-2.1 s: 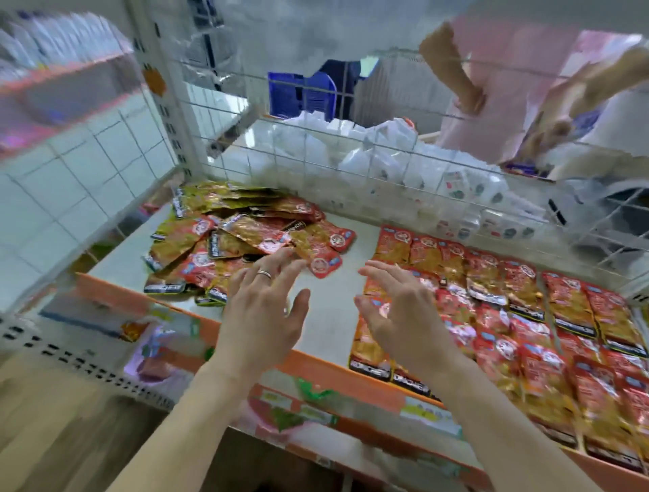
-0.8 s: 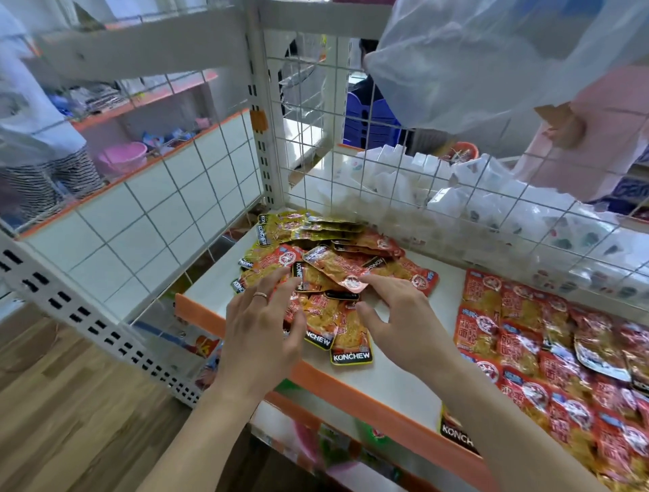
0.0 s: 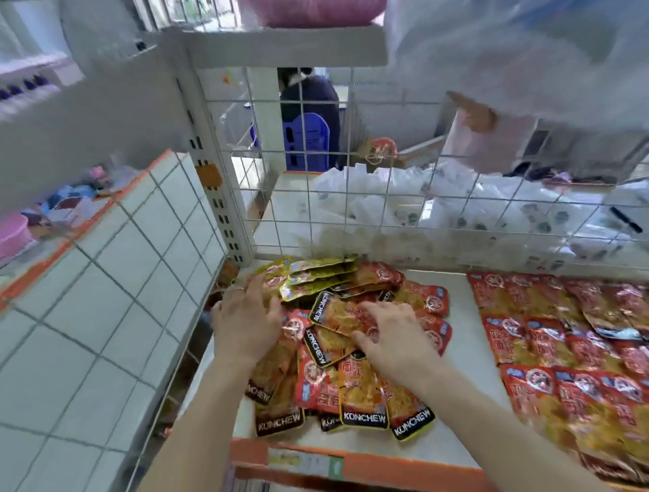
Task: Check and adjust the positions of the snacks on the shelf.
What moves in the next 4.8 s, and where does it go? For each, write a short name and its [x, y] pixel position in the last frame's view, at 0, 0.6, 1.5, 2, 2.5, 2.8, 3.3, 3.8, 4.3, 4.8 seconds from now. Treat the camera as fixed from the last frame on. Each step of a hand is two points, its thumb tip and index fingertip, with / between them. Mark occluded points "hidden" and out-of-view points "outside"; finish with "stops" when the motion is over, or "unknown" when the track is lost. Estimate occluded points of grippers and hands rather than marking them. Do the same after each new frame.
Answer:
yellow Konchew snack packet: [270, 278] [262, 279] [396, 323] [449, 338] [459, 346] [465, 349] [551, 392] outside outside outside
red Konchew snack packet: [343, 315] [343, 315] [355, 325] [363, 331] [359, 336] [352, 310] [389, 367] [442, 420] outside outside
left hand: [273, 297]/[260, 276] [268, 293]/[253, 272] [363, 314]/[375, 314] [363, 334]/[370, 290] [354, 313]/[357, 302] [362, 314]/[350, 301] [396, 361]/[381, 347] [450, 429]/[424, 397] outside outside
right hand: [350, 325]/[361, 293] [355, 326]/[369, 289] [397, 320]/[397, 312] [444, 332]/[438, 326] [450, 341]/[445, 334] [453, 342]/[445, 335] [503, 364]/[495, 360] [564, 423]/[559, 426] outside outside

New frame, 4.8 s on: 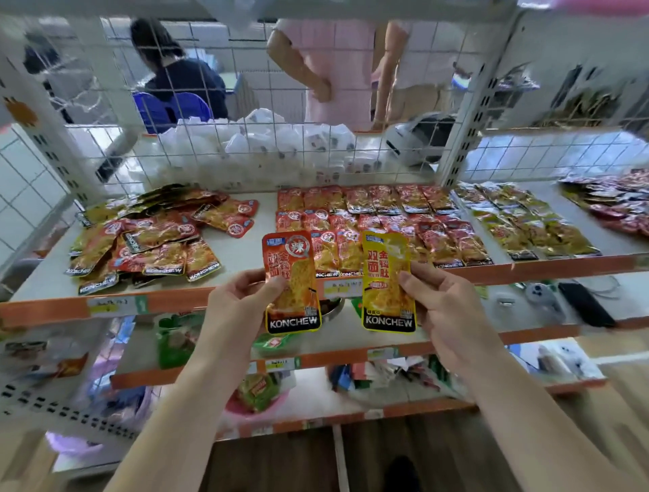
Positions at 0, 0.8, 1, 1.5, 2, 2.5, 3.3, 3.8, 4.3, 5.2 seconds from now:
yellow Konchew snack packet: [387, 281] [467, 254] [464, 249] [479, 236] [514, 228] [511, 232] [507, 243] [533, 236] [514, 232] [527, 237]
red Konchew snack packet: [291, 282] [423, 243] [416, 235] [445, 224] [484, 230] [480, 235] stops
left hand: [285, 278]/[282, 271] [415, 242]/[405, 239] [407, 234]/[402, 233] [437, 223]/[431, 224] [474, 229]/[457, 221] [473, 234]/[451, 224] [479, 253]/[467, 240] [498, 242]/[482, 231] [519, 235]/[501, 224] [503, 239]/[484, 228]
right hand: [398, 276]/[394, 265] [486, 242]/[477, 239] [479, 235]/[471, 232] [494, 220]/[488, 216] [531, 214]/[530, 209] [530, 218]/[528, 213] [526, 229]/[522, 223] [554, 223]/[549, 217] [535, 221]/[534, 215] [521, 234]/[521, 217]

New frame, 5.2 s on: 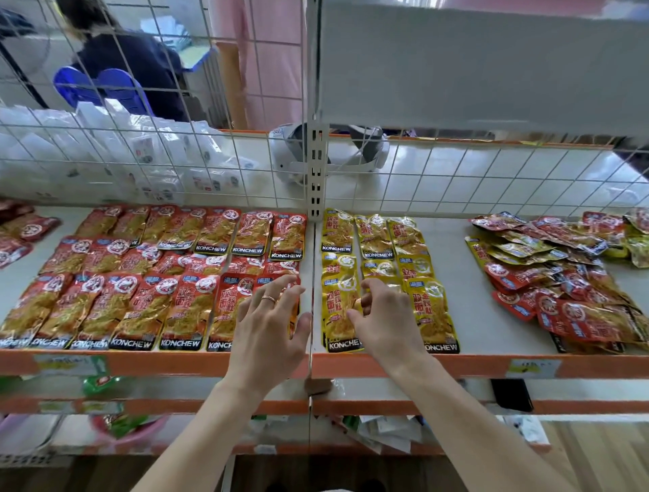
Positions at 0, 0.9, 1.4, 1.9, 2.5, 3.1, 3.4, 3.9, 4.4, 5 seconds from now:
yellow Konchew snack packet: [377, 304] [389, 313] stops
left hand: [306, 316]/[299, 293] [341, 329]/[337, 305] [398, 345]/[391, 328] [417, 302]/[401, 275] [425, 302]/[405, 268] [402, 310]/[389, 285] [402, 327]/[388, 294] [462, 351]/[444, 310] [624, 367]/[588, 322] outside
right hand: [345, 308]/[360, 280] [380, 320]/[376, 289] [425, 332]/[419, 291] [416, 305]/[413, 269] [419, 310]/[417, 270] [425, 313]/[425, 272] [444, 332]/[447, 286] [496, 359]/[505, 309] outside outside

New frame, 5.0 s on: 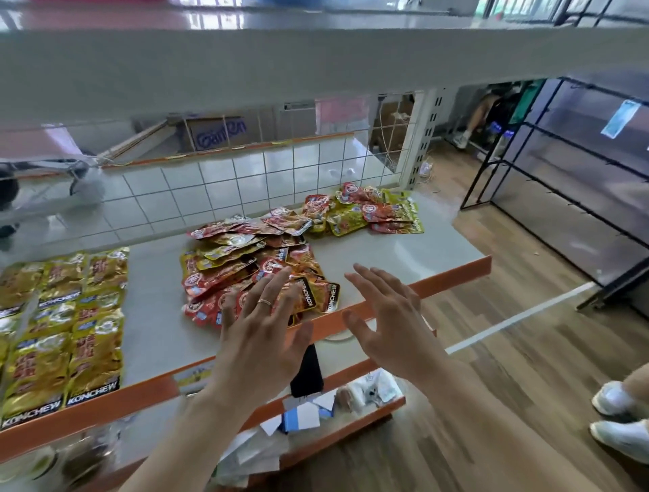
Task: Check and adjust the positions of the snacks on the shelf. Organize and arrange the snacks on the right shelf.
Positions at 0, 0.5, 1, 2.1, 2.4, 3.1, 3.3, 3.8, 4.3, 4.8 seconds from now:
yellow Konchew snack packet: [347, 220] [347, 220] [347, 220] [356, 222] [363, 235] [267, 282] [232, 307] [94, 373] outside [6, 370]
red Konchew snack packet: [386, 213] [386, 213] [386, 213] [385, 228] [400, 220] [315, 249] [293, 269] [195, 329] [112, 357] [115, 336]
left hand: [309, 321]/[299, 292] [303, 295]/[296, 271] [342, 260]/[333, 234] [367, 236]/[357, 239] [360, 238]/[359, 231] [268, 263]/[255, 264] [224, 297]/[225, 290] [84, 357]/[79, 352] outside [3, 355]/outside
right hand: [341, 310]/[343, 268] [330, 284]/[334, 249] [375, 243]/[375, 217] [401, 231]/[391, 225] [405, 214]/[395, 208] [329, 239]/[319, 235] [304, 252]/[291, 248] [195, 310]/[186, 307] [97, 346]/[95, 334] [105, 319]/[100, 312]

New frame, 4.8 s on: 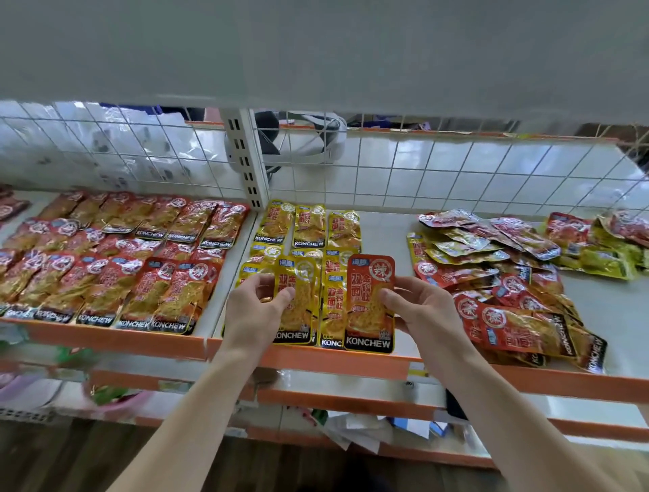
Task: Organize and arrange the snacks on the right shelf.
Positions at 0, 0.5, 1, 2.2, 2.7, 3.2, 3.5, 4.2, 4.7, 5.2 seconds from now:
red Konchew snack packet: [370, 303] [366, 299] [348, 301] [324, 295] [169, 313] [50, 329] [68, 306] [71, 273] [82, 278] [100, 289]
left hand: [294, 285]/[284, 279] [298, 294]/[275, 269] [293, 311]/[283, 291] [260, 298]/[250, 268] [73, 326]/[71, 282] outside outside outside [18, 289]/[39, 256] [42, 294]/[62, 261]
right hand: [381, 290]/[376, 281] [376, 287]/[372, 277] [358, 289]/[356, 280] [333, 281]/[331, 270] [170, 299]/[171, 285] [34, 319]/[55, 301] [56, 293]/[70, 280] [52, 257]/[80, 243] [71, 266]/[77, 252] [83, 276]/[109, 257]

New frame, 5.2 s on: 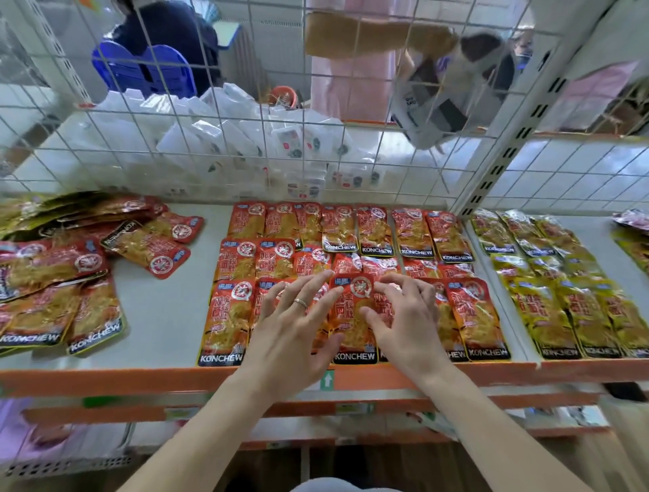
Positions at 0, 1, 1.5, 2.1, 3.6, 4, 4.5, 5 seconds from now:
left hand: [341, 333]/[337, 292] [358, 348]/[355, 309] [378, 313]/[367, 276] [381, 313]/[361, 269] [347, 295]/[328, 260] [234, 310]/[218, 275] outside outside
right hand: [361, 307]/[374, 283] [383, 336]/[378, 296] [379, 305]/[372, 268] [384, 309]/[376, 270] [369, 296]/[361, 259] [269, 307]/[261, 265] [31, 338]/[52, 292] outside/[25, 292]

